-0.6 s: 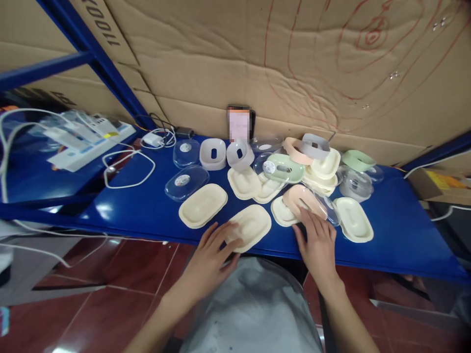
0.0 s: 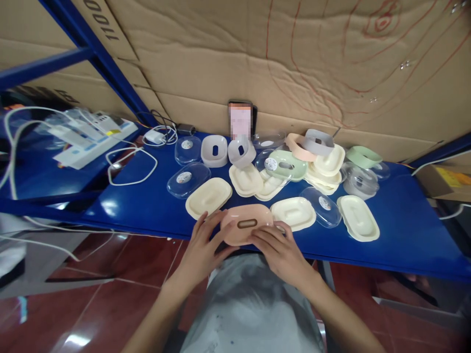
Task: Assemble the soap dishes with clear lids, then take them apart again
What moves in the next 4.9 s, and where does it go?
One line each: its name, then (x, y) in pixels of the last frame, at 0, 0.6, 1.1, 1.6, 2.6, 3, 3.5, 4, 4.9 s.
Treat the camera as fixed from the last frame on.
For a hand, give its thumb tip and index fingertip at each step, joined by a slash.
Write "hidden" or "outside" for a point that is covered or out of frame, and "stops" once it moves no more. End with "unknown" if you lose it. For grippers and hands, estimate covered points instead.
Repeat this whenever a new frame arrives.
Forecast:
pink slotted soap dish insert: (247, 224) (245, 218) (246, 226) (253, 228) (253, 228) (251, 229) (251, 228) (291, 214) (399, 224)
clear lid with sticker: (322, 206) (322, 206) (316, 203) (254, 225) (251, 226) (250, 226) (250, 225) (294, 212) (404, 222)
cream soap dish base: (293, 213) (293, 213) (293, 213) (293, 213) (293, 213) (293, 213) (293, 213) (279, 217) (261, 223)
left hand: (234, 241)/(235, 223) (235, 238)/(236, 226) (231, 241)/(240, 231) (240, 246)/(236, 218) (238, 249)/(237, 226) (239, 248)/(234, 227) (240, 248)/(235, 225) (243, 248)/(241, 227) (240, 238)/(246, 237)
right hand: (261, 244)/(247, 238) (256, 237)/(248, 227) (304, 222)/(309, 202) (273, 247)/(263, 233) (266, 251)/(250, 245) (259, 248)/(247, 235) (260, 247)/(247, 234) (296, 236)/(304, 220) (311, 206)/(306, 189)

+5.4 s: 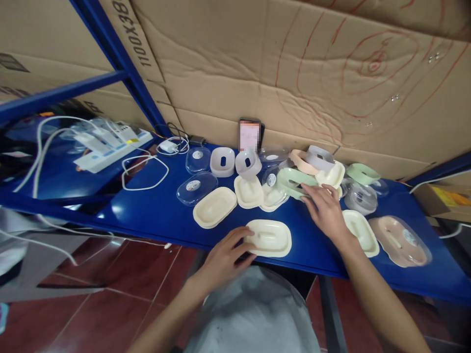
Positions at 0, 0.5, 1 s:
cream soap dish base: (268, 238) (268, 252) (263, 253)
green slotted soap dish insert: (297, 183) (272, 234) (267, 236)
left hand: (251, 252)/(254, 252) (253, 256)/(262, 237) (254, 255)/(258, 246)
right hand: (305, 199)/(301, 186) (295, 258)/(277, 247) (281, 258)/(264, 252)

